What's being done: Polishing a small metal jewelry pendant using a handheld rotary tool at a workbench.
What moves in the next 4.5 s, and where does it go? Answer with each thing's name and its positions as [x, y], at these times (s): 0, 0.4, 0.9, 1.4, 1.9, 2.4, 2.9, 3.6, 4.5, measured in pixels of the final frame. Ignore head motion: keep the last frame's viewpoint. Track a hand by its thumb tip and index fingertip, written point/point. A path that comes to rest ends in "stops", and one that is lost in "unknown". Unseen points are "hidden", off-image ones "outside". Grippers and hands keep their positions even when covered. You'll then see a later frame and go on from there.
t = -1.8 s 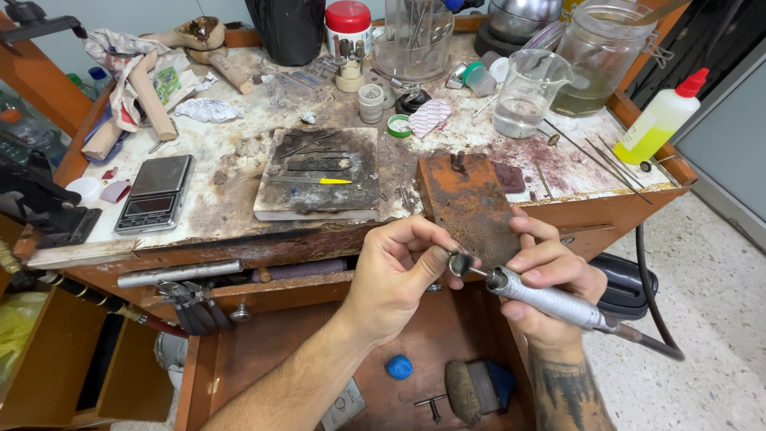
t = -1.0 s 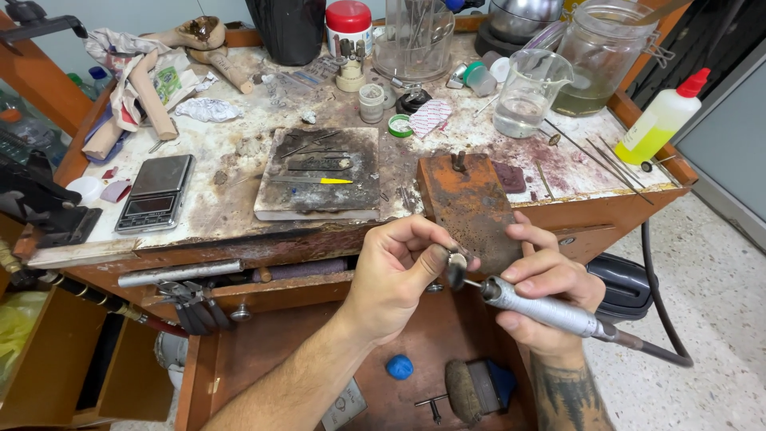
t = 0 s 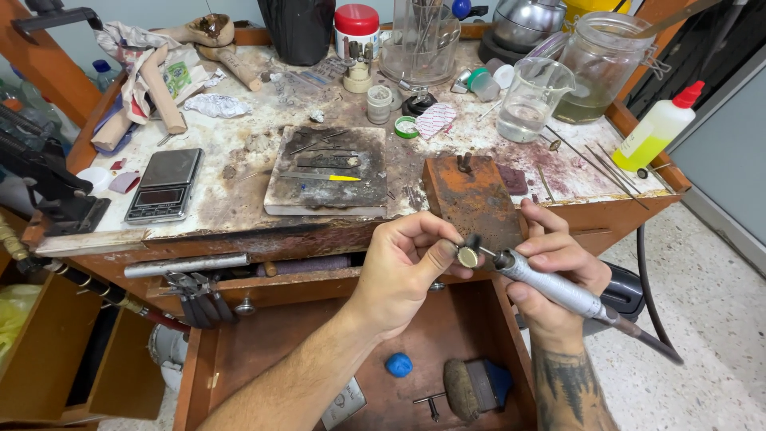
silver rotary tool handpiece: [554, 287] [551, 299] [552, 305] [549, 296] [555, 301] [561, 298] [549, 293] stops
right hand: [506, 287]/[532, 265] [500, 301]/[531, 278] [514, 310]/[534, 288] [511, 297]/[530, 274] [516, 304]/[538, 280] [521, 302]/[539, 277] [511, 296]/[532, 275] stops

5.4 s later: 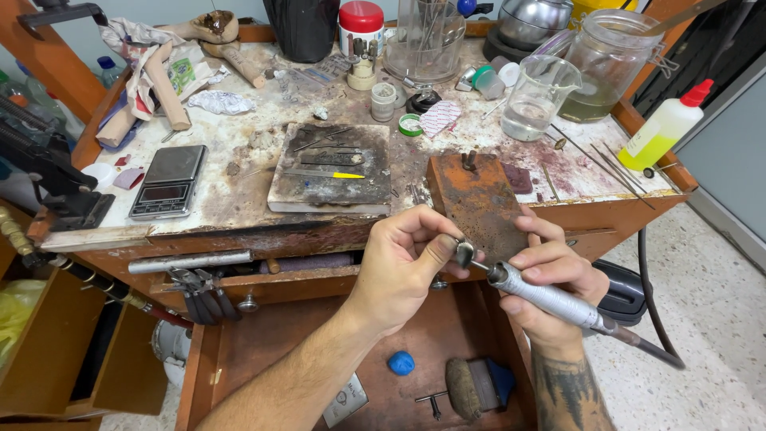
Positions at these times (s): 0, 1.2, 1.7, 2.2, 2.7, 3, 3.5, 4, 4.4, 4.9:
silver rotary tool handpiece: [548, 298] [554, 290] [560, 294] [572, 301] [596, 314] [591, 303] [563, 297] stops
small metal pendant: [463, 251] [467, 255] [467, 257] [466, 253] [465, 259] [478, 267] [477, 265] [479, 258] stops
left hand: [459, 234]/[458, 240] [463, 237]/[461, 242] [463, 239]/[463, 243] [459, 237]/[459, 243] [464, 251]/[459, 234] [480, 262]/[471, 246] [480, 263]/[459, 215] [475, 254]/[453, 212] stops
right hand: [508, 302]/[527, 278] [513, 292]/[533, 269] [519, 297]/[540, 273] [532, 306]/[551, 280] [562, 319]/[582, 297] [552, 309]/[575, 284] [525, 298]/[546, 276] stops

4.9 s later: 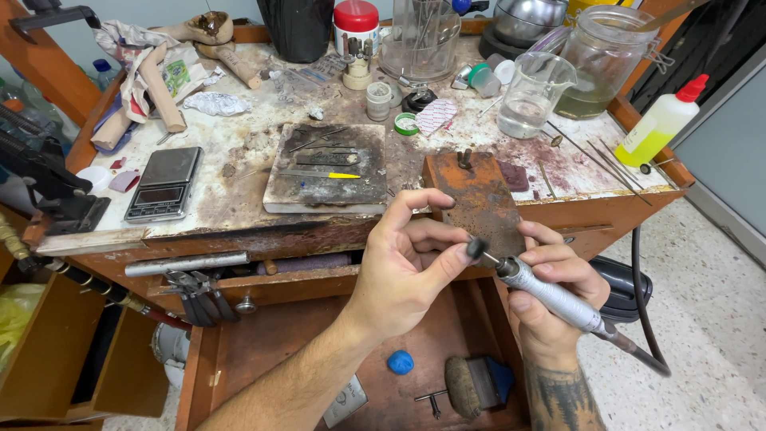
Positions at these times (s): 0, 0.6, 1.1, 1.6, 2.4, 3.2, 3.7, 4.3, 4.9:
silver rotary tool handpiece: [553, 296] [554, 290] [556, 299] [563, 297] [561, 296] [539, 344] [548, 339] [549, 338] [609, 313]
small metal pendant: [474, 257] [476, 260] [472, 254] [475, 253] [476, 258] [491, 313] [487, 311] [503, 311] [470, 282]
left hand: [473, 253]/[449, 209] [472, 254]/[449, 209] [469, 250]/[446, 207] [472, 256]/[451, 208] [475, 255]/[451, 209] [480, 311]/[495, 284] [494, 336]/[499, 309] [493, 302]/[497, 301] [470, 277]/[471, 273]
right hand: [517, 298]/[540, 275] [516, 291]/[541, 270] [520, 302]/[542, 279] [524, 300]/[546, 275] [524, 298]/[545, 274] [485, 320]/[492, 303] [498, 320]/[502, 311] [503, 323]/[510, 315] [583, 339]/[607, 312]

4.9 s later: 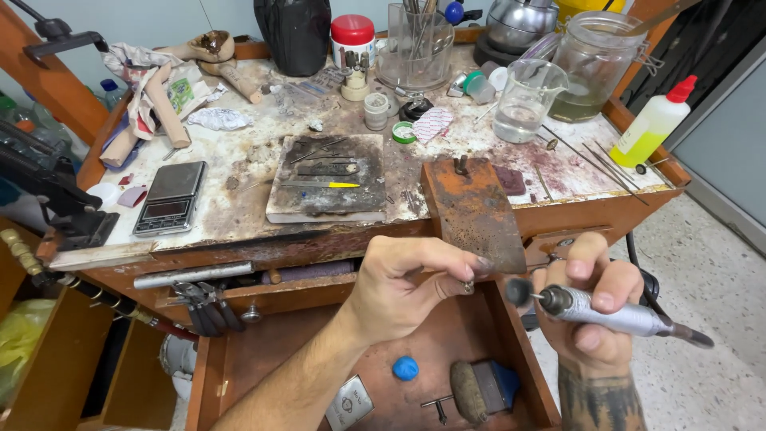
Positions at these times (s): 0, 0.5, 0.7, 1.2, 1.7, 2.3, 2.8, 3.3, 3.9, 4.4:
silver rotary tool handpiece: [606, 311] [604, 323] [593, 335] [538, 370] [540, 384] [587, 293] [568, 296] [566, 299] [576, 301] [568, 301]
small metal pendant: [468, 285] [491, 318] [493, 322] [489, 310] [483, 300] [467, 276] [472, 279] [471, 283] stops
left hand: [468, 280]/[469, 276] [485, 308]/[489, 308] [485, 315]/[492, 314] [473, 296]/[487, 297] [465, 289]/[479, 290] [466, 268]/[465, 266] [476, 275]/[477, 273] [476, 278]/[477, 276] stops
right hand: [581, 338]/[603, 311] [590, 352]/[604, 327] [578, 370]/[592, 338] [528, 377]/[504, 293] [531, 389]/[494, 305] [559, 309]/[570, 274] [529, 316]/[550, 283] [530, 321]/[550, 288] [543, 323]/[558, 288] [533, 323]/[552, 290]

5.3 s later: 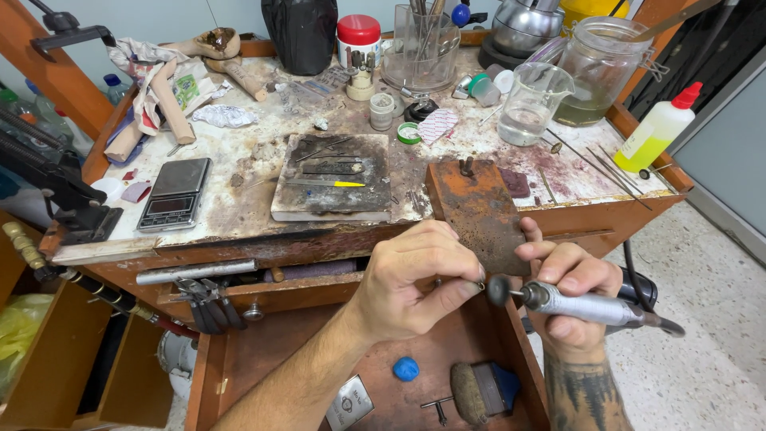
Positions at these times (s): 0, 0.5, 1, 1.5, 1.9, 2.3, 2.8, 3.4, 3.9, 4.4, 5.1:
silver rotary tool handpiece: [582, 306] [574, 306] [572, 305] [568, 308] [568, 307] [570, 298] [565, 305] [570, 299] [565, 309] stops
small metal pendant: [481, 285] [486, 283] [486, 281] [479, 280] [479, 276] [485, 270] stops
left hand: [482, 283]/[485, 281] [484, 280]/[483, 281] [484, 277]/[483, 279] [482, 273]/[483, 271] stops
right hand: [550, 334]/[566, 299] [547, 323]/[562, 290] [543, 322]/[559, 289] [539, 323]/[554, 292] [538, 323]/[553, 290] [539, 314]/[558, 281] [531, 321]/[548, 290] [538, 313]/[558, 281] [531, 325]/[548, 294] [540, 322]/[556, 291] [537, 322]/[554, 291]

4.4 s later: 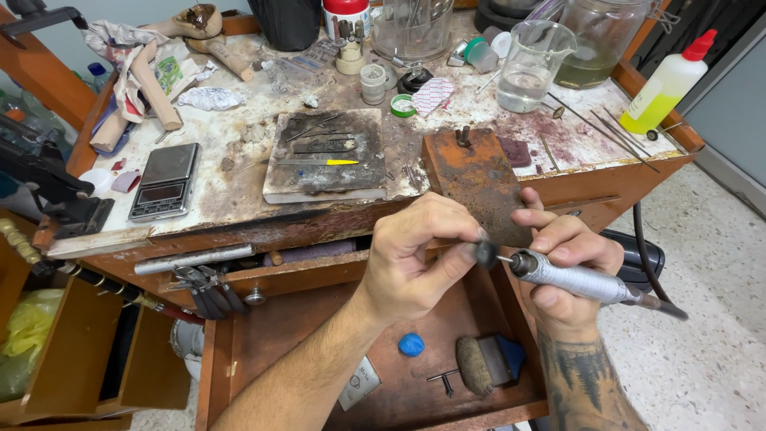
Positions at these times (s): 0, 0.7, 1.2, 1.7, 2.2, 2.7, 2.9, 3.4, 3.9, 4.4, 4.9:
silver rotary tool handpiece: [570, 279] [567, 279] [571, 271] [570, 277] [572, 277] [570, 273] [571, 275] [568, 280] [570, 273] [595, 277] [594, 294]
right hand: [540, 295]/[556, 263] [537, 296]/[554, 263] [540, 287]/[557, 253] [540, 294]/[556, 261] [542, 295]/[558, 260] [539, 291]/[557, 256] [539, 293]/[558, 258] [538, 298]/[552, 264] [540, 290]/[558, 254] [570, 294]/[585, 258] [568, 315]/[583, 278]

